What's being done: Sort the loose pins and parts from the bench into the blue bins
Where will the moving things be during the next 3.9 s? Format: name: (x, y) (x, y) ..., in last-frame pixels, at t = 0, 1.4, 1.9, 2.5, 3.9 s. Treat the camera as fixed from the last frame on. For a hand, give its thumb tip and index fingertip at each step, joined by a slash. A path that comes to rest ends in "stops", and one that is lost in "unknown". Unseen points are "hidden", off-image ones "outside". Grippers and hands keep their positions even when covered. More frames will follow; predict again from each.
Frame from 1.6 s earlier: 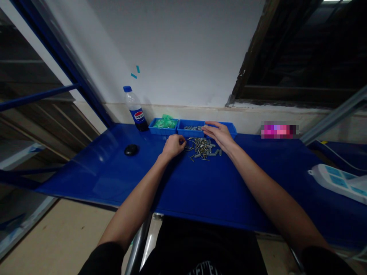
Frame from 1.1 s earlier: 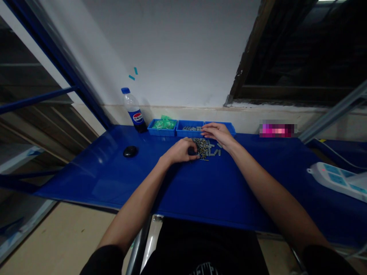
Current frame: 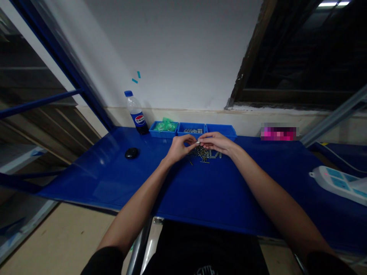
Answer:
grey wall plug: hidden (212, 152) (205, 145) hidden hidden
left hand: (200, 145)/(197, 144) (202, 155)/(198, 157) (201, 149)/(199, 152) (197, 150)/(197, 152) (198, 150)/(197, 153)
right hand: (199, 142)/(199, 141) (215, 156)/(211, 151) (200, 147)/(204, 145) (214, 146)/(209, 139) (203, 133)/(203, 125)

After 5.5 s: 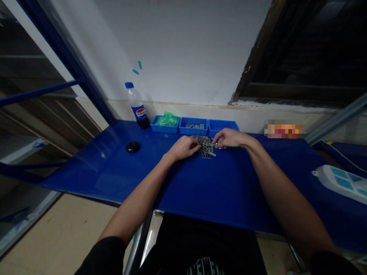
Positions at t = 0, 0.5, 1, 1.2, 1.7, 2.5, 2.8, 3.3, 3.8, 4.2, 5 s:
grey wall plug: hidden hidden hidden hidden hidden (216, 143) (206, 137) (206, 135) hidden hidden hidden
left hand: (199, 147)/(199, 149) (200, 147)/(199, 150) (199, 147)/(199, 149) (199, 147)/(199, 150) (200, 148)/(199, 150) (200, 146)/(199, 149) (204, 141)/(204, 141) (201, 139)/(200, 140) (198, 140)/(198, 142) stops
right hand: (217, 148)/(213, 147) (210, 125)/(208, 111) (220, 145)/(213, 140) (220, 145)/(214, 141) (217, 145)/(214, 143) (216, 145)/(214, 144) (206, 138)/(208, 138) (205, 133)/(204, 132) (211, 138)/(203, 135) (213, 142)/(202, 139) (212, 142)/(208, 141)

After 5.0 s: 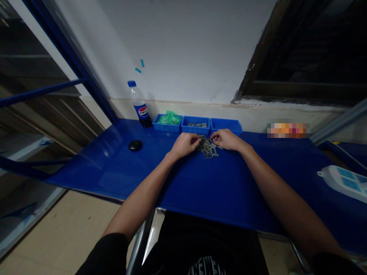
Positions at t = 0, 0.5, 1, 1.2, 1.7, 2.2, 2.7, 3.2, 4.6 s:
grey wall plug: hidden hidden hidden hidden hidden (218, 143) (213, 140) (209, 130) hidden
right hand: (215, 141)/(210, 140) (209, 136)/(207, 134) (208, 130)/(205, 118) (209, 130)/(205, 118) (219, 147)/(213, 143) (216, 141)/(211, 139) (212, 141)/(209, 138) (210, 132)/(208, 126) (216, 145)/(212, 141)

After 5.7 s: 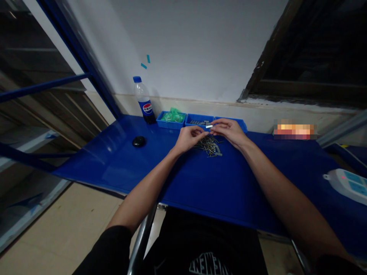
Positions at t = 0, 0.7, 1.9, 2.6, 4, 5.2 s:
grey wall plug: hidden (215, 143) (210, 134) hidden hidden hidden
left hand: (208, 133)/(205, 134) (203, 135)/(202, 137) (207, 135)/(207, 138) (206, 136)/(205, 139) (210, 138)/(208, 138) (206, 138)/(204, 142)
right hand: (210, 128)/(208, 124) (218, 147)/(214, 143) (210, 130)/(210, 131) (213, 142)/(209, 139) (209, 135)/(207, 133) (220, 149)/(215, 145)

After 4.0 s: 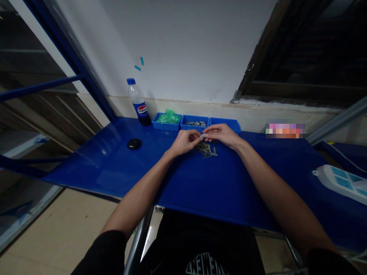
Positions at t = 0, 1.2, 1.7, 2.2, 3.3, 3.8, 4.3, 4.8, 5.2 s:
grey wall plug: hidden (212, 146) (209, 139) hidden hidden hidden hidden hidden hidden
grey wall plug: (214, 154) (214, 154) (214, 154) (214, 154) (214, 154) (214, 154) (214, 154) (213, 152) (216, 146)
left hand: (205, 139)/(203, 139) (201, 139)/(199, 143) (201, 140)/(199, 144) (201, 140)/(199, 144) stops
right hand: (204, 136)/(202, 133) (215, 149)/(211, 145) (207, 136)/(208, 137) (209, 128)/(208, 122) (208, 137)/(209, 137) (207, 130)/(205, 116) (218, 156)/(213, 150) (216, 154)/(214, 151) (218, 150)/(217, 148)

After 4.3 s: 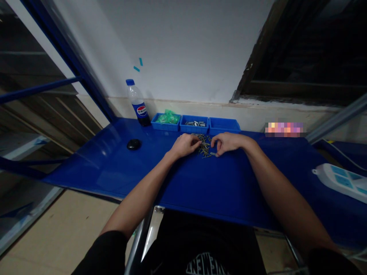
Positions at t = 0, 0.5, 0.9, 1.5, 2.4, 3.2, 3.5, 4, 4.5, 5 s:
grey wall plug: (213, 154) (213, 152) (216, 146) (208, 135) hidden hidden hidden hidden hidden hidden
left hand: (201, 143)/(199, 146) (201, 143)/(199, 146) (201, 143)/(199, 146) (201, 143)/(199, 146) (200, 141)/(198, 144) (200, 139)/(200, 136) (202, 138)/(202, 137) (200, 138)/(201, 140) (191, 137)/(198, 139) (191, 137)/(196, 139)
right hand: (218, 156)/(213, 150) (216, 154)/(213, 151) (218, 150)/(217, 148) (208, 136)/(203, 137) (208, 126)/(206, 115) (207, 137)/(206, 138) (205, 137)/(204, 138) (205, 135)/(205, 138) (205, 135)/(206, 139) (208, 136)/(206, 139)

